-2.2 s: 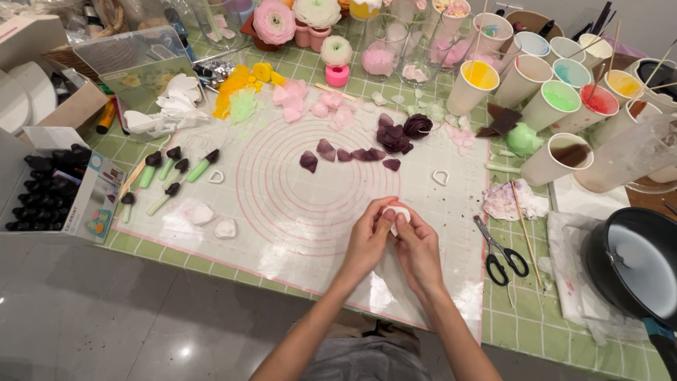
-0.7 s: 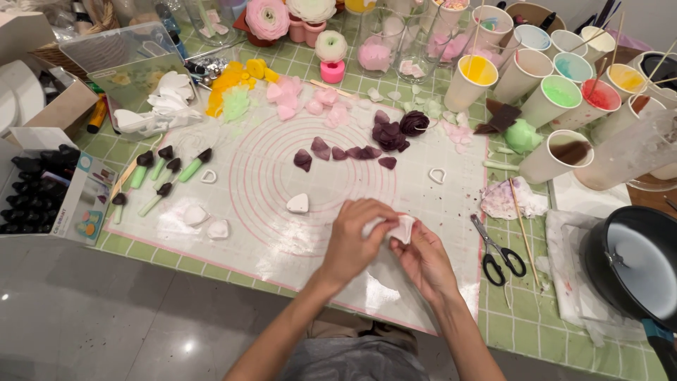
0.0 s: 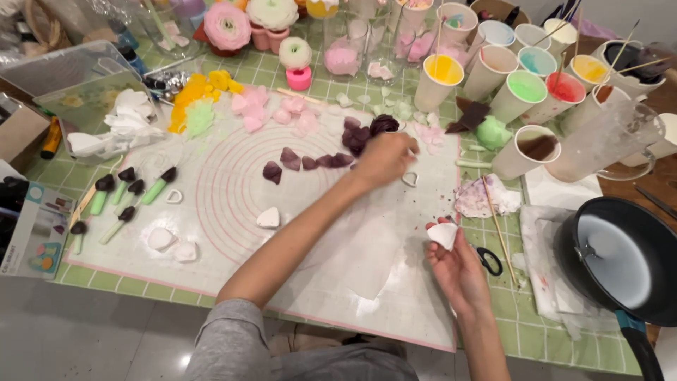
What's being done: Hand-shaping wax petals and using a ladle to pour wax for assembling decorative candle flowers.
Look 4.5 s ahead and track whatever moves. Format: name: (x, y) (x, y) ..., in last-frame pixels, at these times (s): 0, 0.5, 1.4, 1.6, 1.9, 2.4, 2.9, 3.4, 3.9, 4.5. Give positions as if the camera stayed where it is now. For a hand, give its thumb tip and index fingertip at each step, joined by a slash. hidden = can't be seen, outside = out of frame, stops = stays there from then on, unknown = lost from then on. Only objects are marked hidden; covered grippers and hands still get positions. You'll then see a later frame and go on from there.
white petal mold bottom half: (443, 235) (441, 233) (365, 234) (361, 231) (360, 228) (364, 230) (368, 232) (377, 240) (375, 244) (370, 247)
white petal-shaped cutter: (409, 179) (407, 184) (332, 229) (330, 228) (331, 227) (331, 223) (331, 226) (327, 230) (332, 230) (335, 232)
left hand: (412, 159)/(416, 154) (409, 195)/(415, 168) (332, 239)/(342, 213) (332, 239)/(340, 216) (330, 235)/(334, 220) (328, 232)/(329, 219) (336, 236)/(329, 220) (335, 235)/(329, 222) (329, 240)/(338, 223) (330, 237)/(332, 231)
right hand: (462, 234)/(441, 225) (460, 225)/(438, 217) (343, 240)/(344, 220) (339, 238)/(341, 218) (339, 235)/(341, 221) (336, 236)/(337, 222) (347, 244)/(345, 217) (358, 245)/(358, 225) (356, 249)/(355, 229) (350, 252)/(348, 232)

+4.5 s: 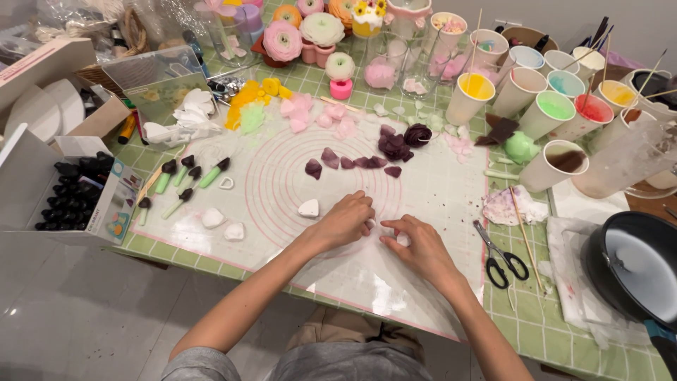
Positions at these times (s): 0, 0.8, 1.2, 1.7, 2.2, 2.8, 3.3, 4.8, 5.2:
white petal mold top half: (309, 207) (309, 207) (309, 207) (309, 207) (309, 207) (309, 207) (309, 207) (314, 209) (369, 226)
white petal mold bottom half: (402, 239) (414, 226) (412, 233) (410, 242) hidden hidden (392, 231) (384, 228) (385, 229)
white petal-shaped cutter: (370, 223) (373, 220) (372, 225) (370, 230) (353, 218) hidden hidden (317, 243) (317, 243)
thin white wax petal: hidden hidden hidden hidden (371, 228) (368, 223) (391, 227) (383, 226) hidden
left hand: (363, 231)/(366, 225) (378, 223)/(384, 220) (377, 231)/(381, 225) (372, 231)/(370, 225) (355, 218)/(361, 210) (350, 224)/(353, 217) (385, 226)/(385, 224) (311, 220)/(313, 201) (366, 238)/(375, 214)
right hand: (383, 242)/(382, 225) (386, 232)/(385, 215) (380, 242)/(377, 225) (385, 240)/(381, 235) (381, 227)/(375, 230) (382, 229)/(375, 234) (406, 221)/(383, 227) (400, 224)/(378, 216) (404, 219)/(379, 217)

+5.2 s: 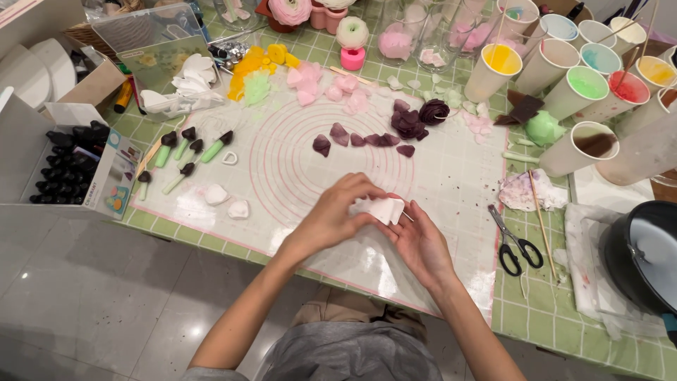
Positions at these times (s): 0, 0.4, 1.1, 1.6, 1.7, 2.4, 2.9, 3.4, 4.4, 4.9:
white petal mold top half: (379, 210) (389, 212) (407, 205) (420, 206) (419, 203) (385, 186) (323, 177) stops
white petal mold bottom half: (395, 212) (401, 213) (411, 211) (418, 214) (420, 212) (419, 209) (408, 212) (407, 217) stops
thin white wax petal: hidden hidden hidden hidden hidden (419, 206) (408, 209) (404, 215) stops
left hand: (375, 222)/(385, 196) (383, 224)/(398, 201) (402, 206)/(410, 194) (413, 202)/(420, 187) (416, 208)/(411, 173) (385, 198)/(384, 176) (387, 205)/(388, 194) (390, 207)/(394, 203) (388, 214)/(391, 206) (393, 210)/(392, 208)
right hand: (415, 202)/(388, 198) (405, 208)/(386, 198) (413, 207)/(404, 195) (427, 204)/(413, 191) (431, 205)/(417, 191) (440, 206)/(418, 194) (416, 218)/(405, 191) (407, 232)/(410, 198) (398, 233)/(407, 201) (393, 232)/(409, 203)

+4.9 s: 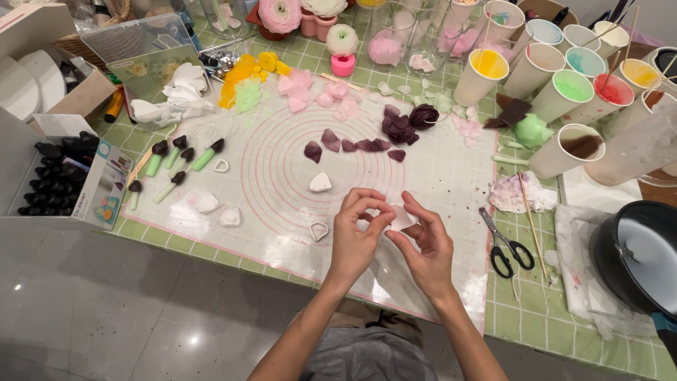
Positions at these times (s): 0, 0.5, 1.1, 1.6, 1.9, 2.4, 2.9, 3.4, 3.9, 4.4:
white petal mold bottom half: (401, 219) (402, 218) (411, 231) (417, 230) (419, 227) (418, 225) (418, 223) (419, 217) (449, 216) (451, 221)
thin white wax petal: (399, 217) (401, 216) (412, 212) (418, 207) (422, 203) (421, 203) (421, 200) hidden hidden hidden
left hand: (391, 214)/(390, 212) (394, 212)/(389, 209) (395, 200)/(400, 201) (408, 196)/(408, 197) (415, 199)/(406, 203) (415, 200)/(413, 202) (415, 198)/(409, 182) (412, 191)/(405, 179) (397, 94)/(393, 84) (393, 95)/(398, 87)
right hand: (391, 236)/(407, 207) (393, 235)/(405, 204) (413, 217)/(403, 220) (419, 213)/(410, 221) (421, 210)/(413, 218) (420, 209)/(412, 217) (420, 207)/(411, 212) (418, 208)/(413, 214) (442, 218)/(437, 208) (445, 223)/(438, 213)

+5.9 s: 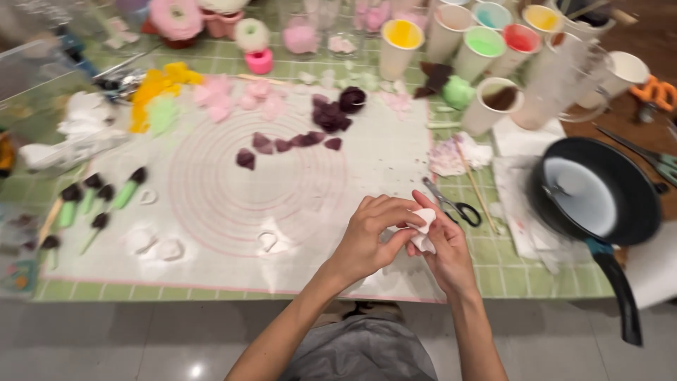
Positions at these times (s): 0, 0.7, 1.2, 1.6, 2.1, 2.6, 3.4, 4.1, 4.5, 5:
white petal mold top half: (424, 219) (490, 217) (519, 229) (538, 235) (583, 220) (579, 169) hidden hidden hidden hidden
white petal mold bottom half: (423, 242) (482, 244) (508, 251) (533, 251) (567, 251) (558, 205) (602, 108) hidden hidden hidden
thin white wax petal: hidden hidden (509, 224) (525, 229) hidden hidden (583, 84) (560, 38) (557, 47) (537, 56)
left hand: (412, 234)/(419, 224) (461, 225)/(449, 221) (501, 218)/(497, 220) (518, 222)/(510, 225) (517, 177)/(493, 190) (566, 177)/(570, 167) (579, 81)/(576, 89) (552, 30)/(560, 44) (548, 41)/(552, 49) (528, 51)/(535, 61)
right hand: (436, 221)/(414, 195) (499, 226)/(487, 195) (506, 241)/(514, 209) (516, 247)/(527, 215) (596, 225)/(573, 196) (583, 173)/(551, 158) (616, 73)/(580, 96) (579, 68)/(573, 71) (560, 60)/(556, 66) (592, 38)/(603, 34)

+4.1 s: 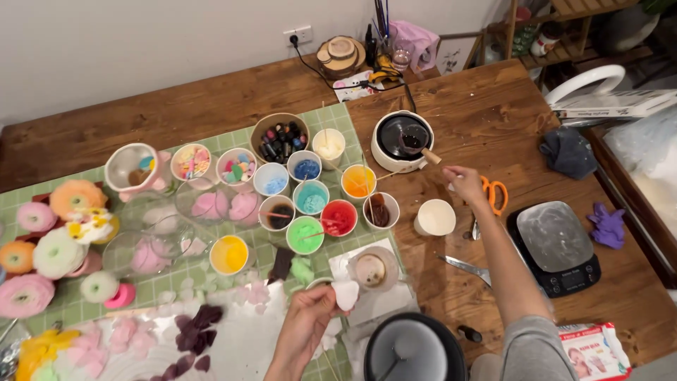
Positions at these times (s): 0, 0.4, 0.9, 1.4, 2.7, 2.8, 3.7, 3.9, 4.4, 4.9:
white petal-shaped cutter: hidden hidden hidden hidden hidden hidden outside outside (271, 364) (277, 363)
thin white wax petal: (345, 294) (352, 288) (341, 292) (299, 327) hidden hidden hidden hidden hidden hidden
glass ladle with wooden handle: (413, 140) (413, 140) (422, 141) (438, 154) (314, 371) (321, 378) stops
left hand: (334, 293)/(347, 297) (340, 289)/(349, 289) (330, 294)/(341, 295) (288, 331)/(302, 327) outside outside outside outside outside outside
right hand: (447, 170)/(446, 168) (427, 167)/(429, 166) (434, 170)/(449, 154) (453, 180)/(459, 179) outside outside outside outside outside outside

